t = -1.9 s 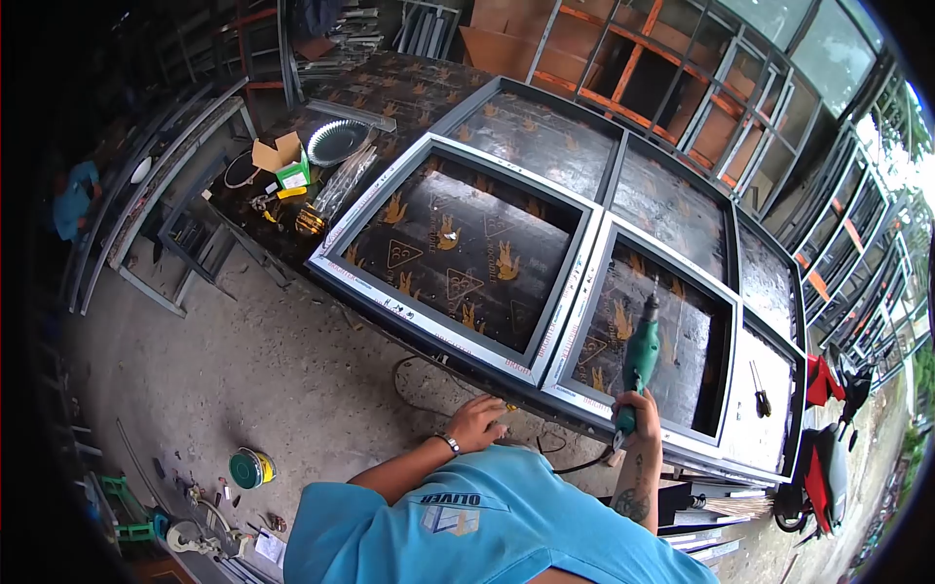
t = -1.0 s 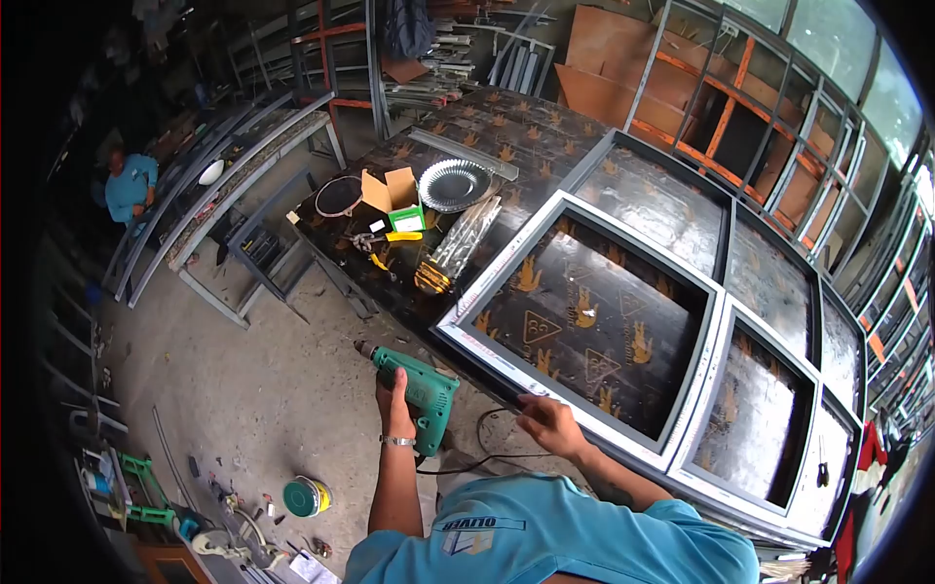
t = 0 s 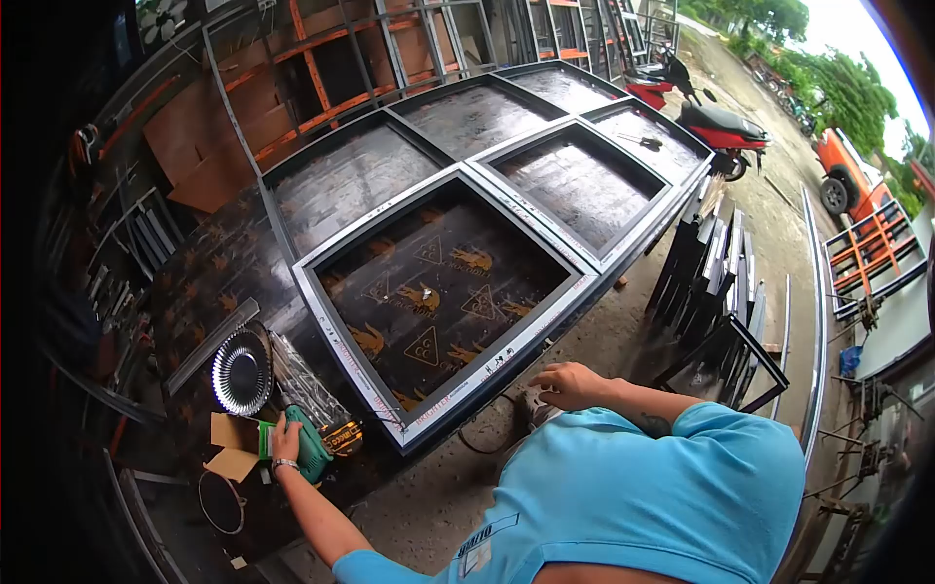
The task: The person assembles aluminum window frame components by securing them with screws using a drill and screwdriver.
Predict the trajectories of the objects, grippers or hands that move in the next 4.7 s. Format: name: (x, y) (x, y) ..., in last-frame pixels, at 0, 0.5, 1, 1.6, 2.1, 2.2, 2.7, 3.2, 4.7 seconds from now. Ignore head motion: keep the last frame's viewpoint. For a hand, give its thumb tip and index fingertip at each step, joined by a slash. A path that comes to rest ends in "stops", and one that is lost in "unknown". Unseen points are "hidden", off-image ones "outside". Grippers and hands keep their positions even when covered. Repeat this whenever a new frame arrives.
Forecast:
green corded electric drill: (304, 441) (304, 433) (306, 448) (306, 448) (306, 448) (306, 448) (307, 445) (299, 444) (290, 318)
left hand: (298, 423)/(283, 412) (315, 429)/(283, 420) (508, 494)/(507, 513) (582, 478)/(584, 482) (547, 556)/(549, 552) (545, 571)/(547, 568) (567, 553)/(566, 553) (460, 579)/(460, 578) (407, 531)/(405, 533)
right hand: (545, 399)/(530, 386) (533, 351)/(519, 340) (490, 264)/(479, 262) (497, 390)/(479, 397) (492, 546)/(473, 555) (479, 551)/(459, 559) (297, 464)/(312, 476) (293, 455)/(301, 465) (656, 522)/(657, 520)

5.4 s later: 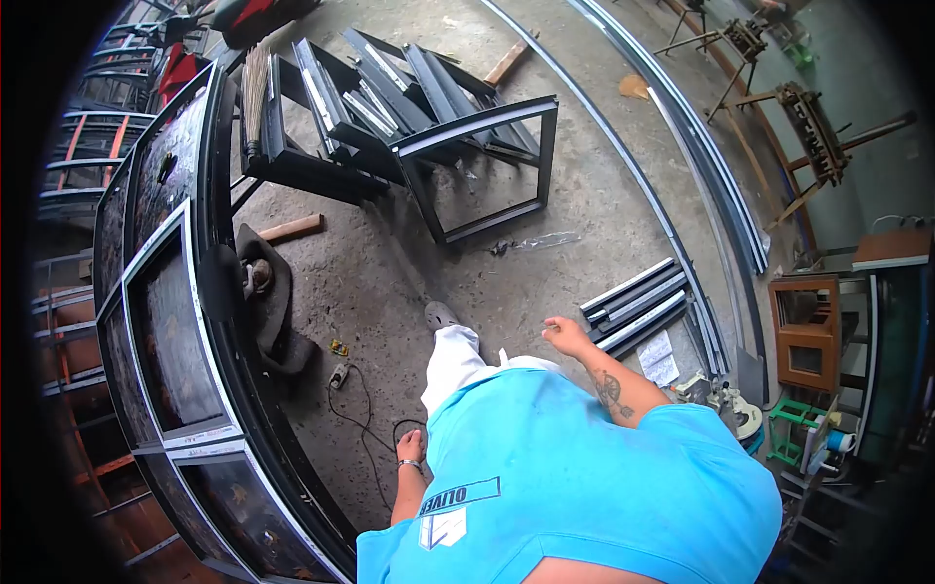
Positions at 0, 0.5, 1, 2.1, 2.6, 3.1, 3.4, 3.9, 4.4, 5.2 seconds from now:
gray aluminum window sash with hinges: (482, 171) (482, 171) (502, 217) (507, 250) (515, 255) (514, 257) (516, 256) (524, 260) (519, 258) (508, 241)
left hand: (420, 429)/(416, 429) (409, 279)/(405, 284) (527, 228)/(522, 238) (497, 230)/(502, 248) (501, 242)/(507, 252) (510, 253)/(506, 255) (511, 252)/(507, 255) (501, 248)/(507, 249) (502, 242)/(509, 245) (518, 259)/(516, 274)
right hand: (543, 333)/(547, 324) (499, 128)/(497, 113) (533, 162)/(519, 149) (546, 213)/(541, 208) (566, 208)/(550, 201) (583, 206)/(565, 200) (593, 201)/(574, 197) (616, 201)/(610, 200) (608, 199)/(604, 201) (515, 219)/(513, 216)

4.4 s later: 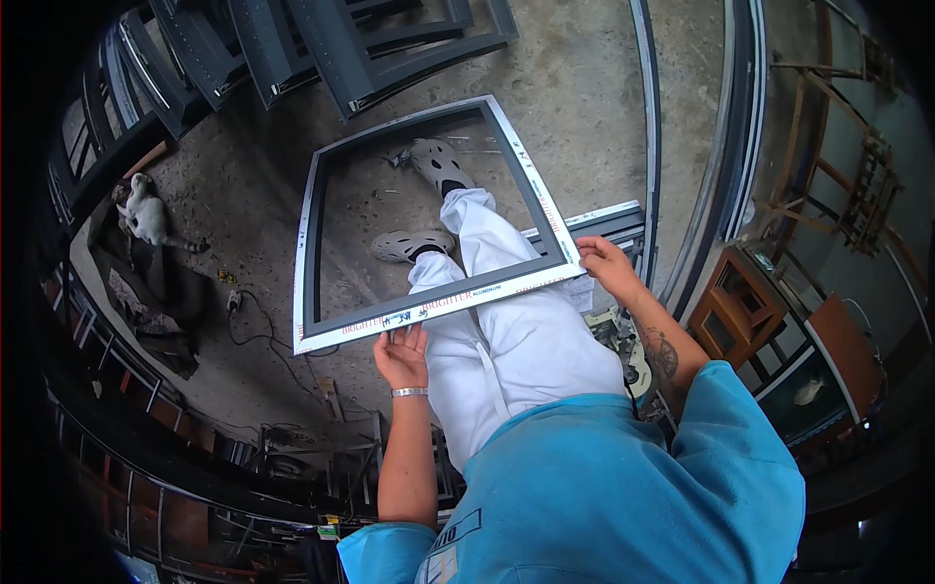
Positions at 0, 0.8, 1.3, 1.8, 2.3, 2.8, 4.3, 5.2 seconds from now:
gray aluminum window sash with hinges: (424, 219) (373, 276) (425, 556) (466, 563) (467, 555) (469, 560) outside outside
left hand: (379, 332)/(391, 320) (398, 421)/(398, 400) (384, 537)/(360, 531) (448, 538)/(443, 540) (451, 532)/(433, 511) (476, 533)/(476, 517) outside outside
right hand: (582, 261)/(574, 245) (398, 333)/(398, 303) (462, 576)/(447, 553) outside/(480, 582) outside outside/(486, 582) outside outside

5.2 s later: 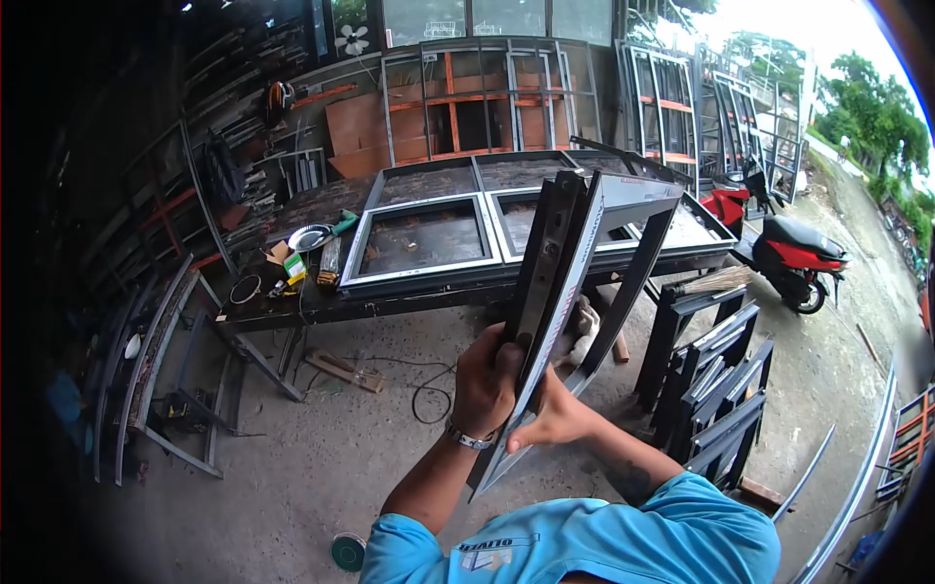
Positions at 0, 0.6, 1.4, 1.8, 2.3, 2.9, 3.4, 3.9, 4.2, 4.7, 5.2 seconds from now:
gray aluminum window sash with hinges: (584, 299) (551, 405) (529, 458) (547, 423) (548, 400) (528, 396) (505, 414) (512, 397) (513, 336) (472, 164) (431, 61)
left hand: (516, 346)/(523, 331) (523, 417)/(508, 405) (503, 427)/(486, 449) (499, 423)/(479, 438) (498, 399)/(478, 417) (360, 381)/(336, 381) (231, 336)/(231, 327) outside outside (504, 283)/(478, 270) (370, 63)/(381, 33)
right hand: (513, 435)/(523, 326) (528, 396)/(530, 374) (508, 395)/(490, 397) (513, 408)/(503, 415) (510, 404)/(492, 406) (522, 439)/(486, 429) (546, 501)/(478, 495) (450, 397)/(409, 375) (441, 272)/(381, 249) (450, 75)/(441, 64) (444, 75)/(432, 51)

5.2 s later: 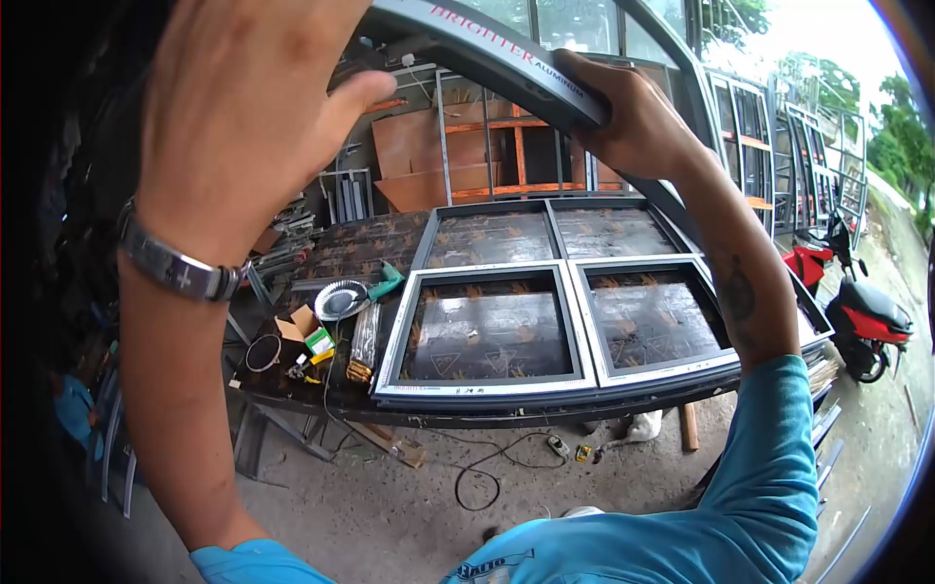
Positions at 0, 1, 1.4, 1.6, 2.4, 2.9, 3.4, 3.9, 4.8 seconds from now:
gray aluminum window sash with hinges: (548, 80) (463, 143) (437, 160) (435, 166) (440, 178) (443, 179) (434, 181) (437, 196) (437, 196)
left hand: (368, 75)/outside (450, 213)/(439, 208) (428, 228)/(420, 225) (425, 230)/(418, 227) (427, 238)/(420, 231) (427, 242)/(419, 235) (425, 245)/(417, 239) (378, 292)/(369, 289) (366, 567)/(372, 573)
right hand: (583, 121)/(554, 55) (440, 171)/(438, 175) (415, 189)/(414, 198) (412, 193)/(413, 200) (413, 206)/(412, 206) (415, 211)/(415, 211) (400, 204)/(396, 204) (463, 270)/(458, 261) (335, 413)/(340, 408)

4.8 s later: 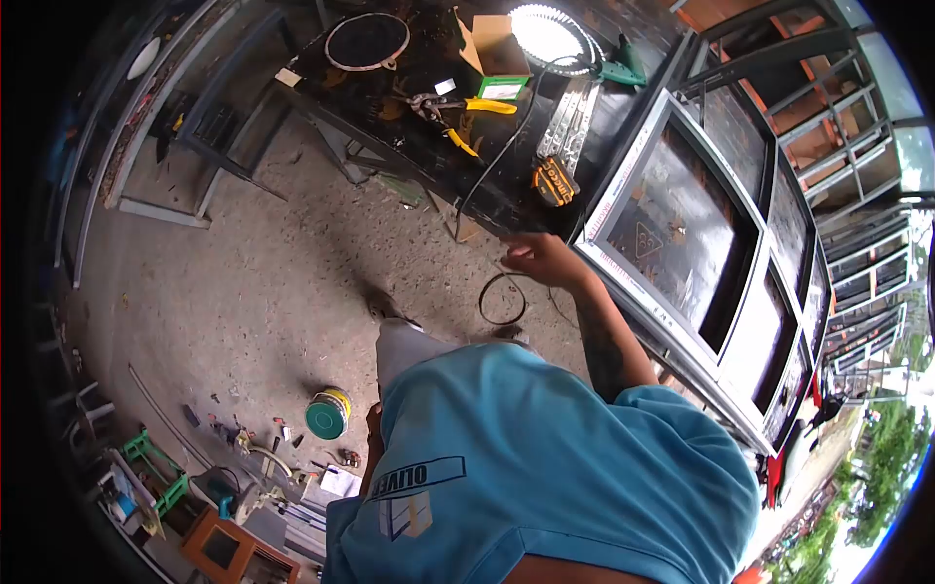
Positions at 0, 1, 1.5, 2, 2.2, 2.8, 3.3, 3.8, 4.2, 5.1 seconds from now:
left hand: (382, 396)/(381, 398) (275, 237)/(275, 239) (221, 210)/(224, 213) (201, 133)/(202, 137) (220, 92)/(222, 95) (277, 17)/(277, 22) outside outside outside outside
right hand: (510, 264)/(511, 245) (427, 229)/(428, 236) (353, 42)/(377, 32) (386, 33)/(399, 38) (394, 30)/(404, 38) (435, 16)/(455, 28) (430, 5)/(438, 6) (445, 4)/(445, 10) outside outside

